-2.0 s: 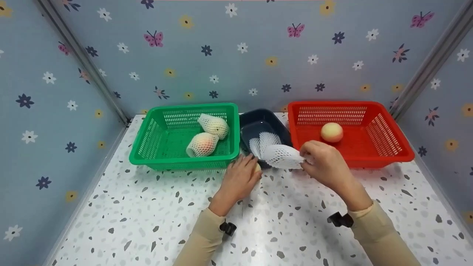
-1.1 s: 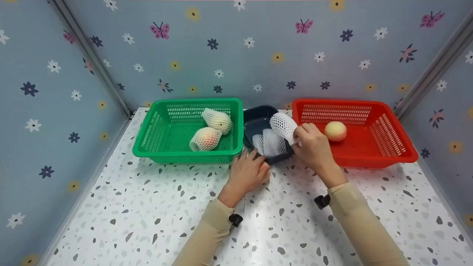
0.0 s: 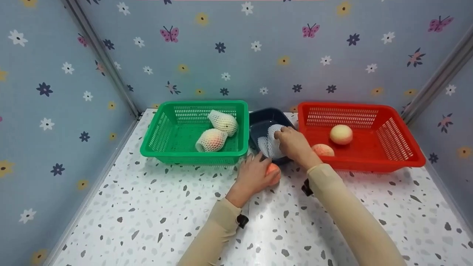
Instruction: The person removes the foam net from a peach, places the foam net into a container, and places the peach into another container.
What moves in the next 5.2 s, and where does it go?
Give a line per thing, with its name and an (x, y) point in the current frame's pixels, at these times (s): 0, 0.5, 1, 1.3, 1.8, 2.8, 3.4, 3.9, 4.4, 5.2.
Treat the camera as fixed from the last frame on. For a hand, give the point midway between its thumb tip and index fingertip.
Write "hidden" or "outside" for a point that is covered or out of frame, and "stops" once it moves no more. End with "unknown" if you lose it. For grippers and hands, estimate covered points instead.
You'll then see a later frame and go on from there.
pinkish-red peach: (271, 174) (273, 177) (272, 175) (273, 175) (273, 175) (274, 175) (272, 174) (268, 174) (266, 174) (287, 190)
left hand: (269, 162) (270, 161) (269, 161) (270, 160) (268, 160) (268, 160) (264, 158) (261, 155) (262, 155) (273, 151)
right hand: (273, 136) (266, 145) (266, 144) (267, 146) (266, 146) (265, 143) (277, 151) (263, 171) (258, 169) (278, 187)

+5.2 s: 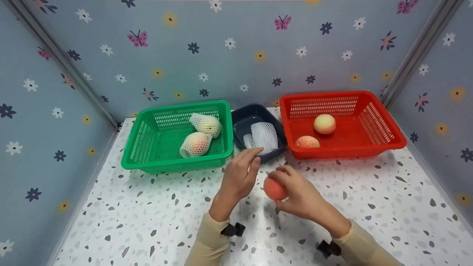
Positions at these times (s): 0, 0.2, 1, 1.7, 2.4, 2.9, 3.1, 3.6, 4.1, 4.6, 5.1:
pinkish-red peach: (276, 188) (287, 190) (336, 140) (331, 130) (328, 136) (327, 138) stops
left hand: (256, 150) (263, 151) (293, 146) stops
right hand: (266, 186) (279, 189) (327, 137) (323, 125) (321, 129) (319, 132) (317, 133) (317, 131) (318, 129) (323, 125) (322, 126)

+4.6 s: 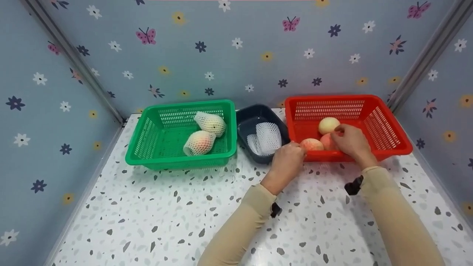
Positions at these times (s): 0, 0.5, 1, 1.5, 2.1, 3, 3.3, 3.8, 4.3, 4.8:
left hand: (296, 150) (297, 150) (296, 150) (298, 153) (258, 174) (193, 155) (180, 143) (186, 127) (199, 135) (200, 141)
right hand: (328, 128) (327, 129) (331, 125) (317, 140) (312, 163) (248, 156) (226, 153) (221, 152) stops

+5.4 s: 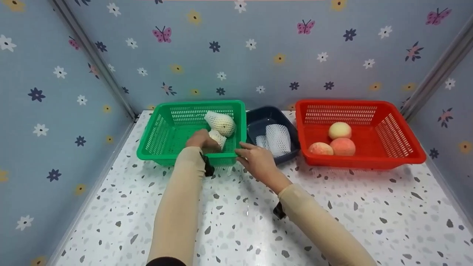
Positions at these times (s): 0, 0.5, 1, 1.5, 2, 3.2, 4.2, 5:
yellow-pink peach: (214, 141) (211, 133) (220, 131) (236, 136) (256, 155) (277, 174) (279, 177) (276, 181)
white foam net: (216, 140) (214, 131) (223, 129) (238, 134) (257, 154) (279, 174) (280, 176) (277, 180)
left hand: (210, 142) (207, 134) (215, 130) (233, 134) (254, 152) (276, 171) (276, 175) (267, 174)
right hand: (230, 151) (241, 153) (271, 177) (297, 190) (304, 192) (299, 199) (295, 194) (276, 169)

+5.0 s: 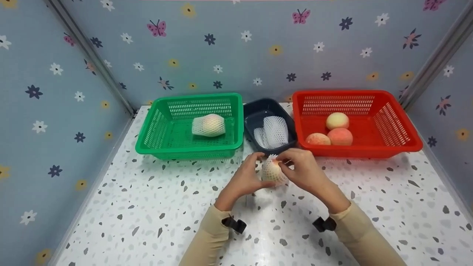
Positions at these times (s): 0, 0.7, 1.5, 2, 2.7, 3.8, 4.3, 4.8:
white foam net: (273, 170) (273, 171) (272, 169) (272, 162) (276, 156) (277, 115) (269, 103) (259, 114)
left hand: (265, 165) (253, 166) (251, 167) (249, 165) stops
right hand: (272, 159) (266, 158) (269, 155) (275, 145) (283, 139) (292, 120) (277, 110) (264, 118)

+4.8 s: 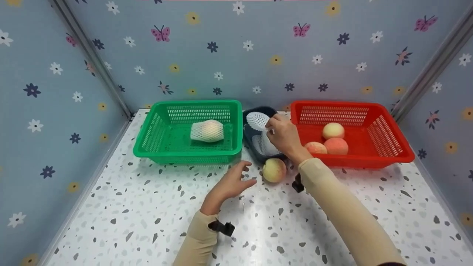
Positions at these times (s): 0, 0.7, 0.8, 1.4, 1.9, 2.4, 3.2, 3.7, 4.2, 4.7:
white foam net: (259, 121) (258, 136) stops
left hand: (248, 169) (249, 169) (249, 170) (248, 170) (248, 171) (249, 172) (248, 173) (243, 177) (235, 180) (235, 181)
right hand: (264, 125) (253, 146) (253, 147) (255, 150) (256, 149) (256, 147) (256, 144) (263, 151) (262, 169) (264, 170)

